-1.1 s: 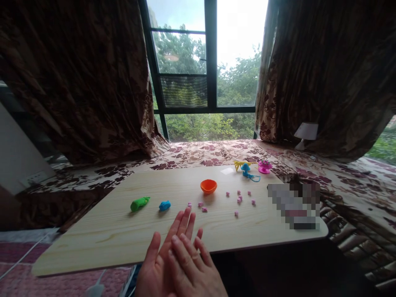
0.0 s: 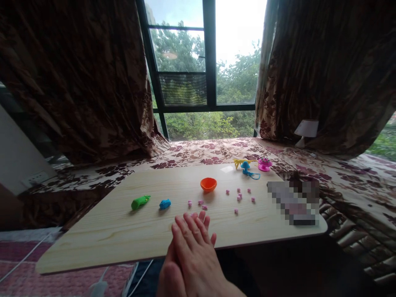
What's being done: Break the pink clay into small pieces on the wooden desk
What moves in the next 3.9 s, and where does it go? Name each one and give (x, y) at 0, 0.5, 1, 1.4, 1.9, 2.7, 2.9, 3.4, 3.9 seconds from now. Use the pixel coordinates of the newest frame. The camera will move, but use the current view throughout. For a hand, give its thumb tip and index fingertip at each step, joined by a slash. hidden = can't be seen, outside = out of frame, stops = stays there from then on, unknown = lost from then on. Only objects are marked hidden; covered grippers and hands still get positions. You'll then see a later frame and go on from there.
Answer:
left hand: (175, 240)/(185, 214) (177, 235)/(195, 210) (177, 239)/(192, 216) (168, 242)/(175, 217) (169, 242)/(181, 217) (163, 236)/(184, 213) (170, 237)/(182, 214) (218, 229)/(221, 208) (230, 200)/(233, 204)
right hand: (172, 265)/(176, 226) (175, 260)/(178, 221) (178, 254)/(182, 218) (166, 274)/(168, 231) (162, 278)/(167, 230) (175, 278)/(177, 235) (169, 274)/(170, 234) (223, 213)/(214, 210) (246, 196)/(240, 195)

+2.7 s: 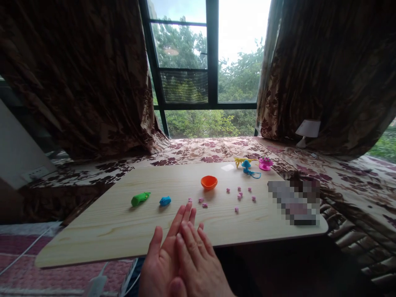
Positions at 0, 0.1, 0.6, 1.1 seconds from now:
left hand: (163, 233)/(185, 210) (170, 234)/(183, 211) (218, 227)/(222, 206) (231, 199)/(234, 203)
right hand: (174, 275)/(177, 232) (169, 271)/(170, 231) (224, 211)/(214, 208) (247, 194)/(240, 194)

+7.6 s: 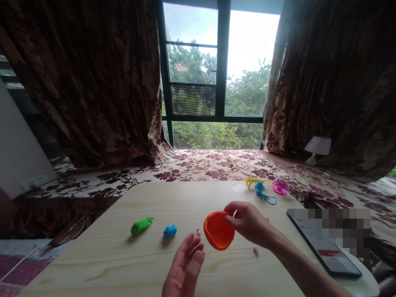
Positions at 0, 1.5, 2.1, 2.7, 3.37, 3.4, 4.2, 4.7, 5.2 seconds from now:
orange clay bowl: (218, 230) outside outside outside outside outside outside outside outside
right hand: (228, 216)/(225, 217) outside/(243, 284) outside/(246, 296) outside/(244, 286) outside/(249, 281) outside/(249, 279) outside/(254, 295) outside/(256, 282) outside/(252, 294)

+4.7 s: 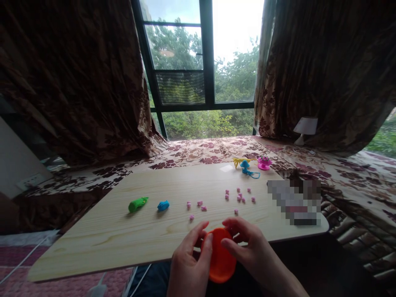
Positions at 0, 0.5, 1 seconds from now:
orange clay bowl: (220, 257) (228, 261) (226, 263)
left hand: (214, 236)/(212, 224) (220, 239)/(223, 230) (220, 242)/(219, 230)
right hand: (226, 238)/(222, 224) (225, 237)/(218, 232) (228, 243)/(222, 227)

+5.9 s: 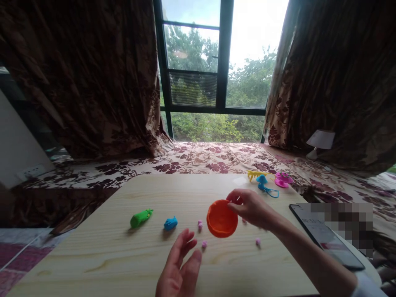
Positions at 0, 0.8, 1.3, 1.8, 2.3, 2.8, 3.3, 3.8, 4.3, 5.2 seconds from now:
orange clay bowl: (222, 219) outside outside outside outside outside outside outside outside outside
left hand: (199, 248)/(190, 231) outside/(248, 282) outside outside outside outside outside outside outside outside
right hand: (231, 204)/(228, 205) outside outside outside outside outside outside outside outside outside

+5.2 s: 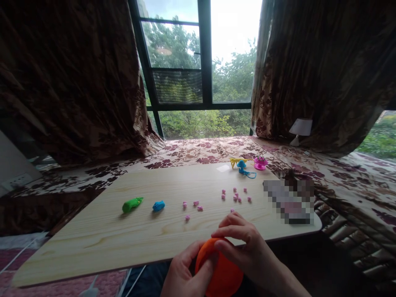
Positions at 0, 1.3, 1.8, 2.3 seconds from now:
right hand: (217, 246)/(211, 237) (220, 247)/(213, 234) (223, 235)/(216, 232) (218, 249)/(211, 245)

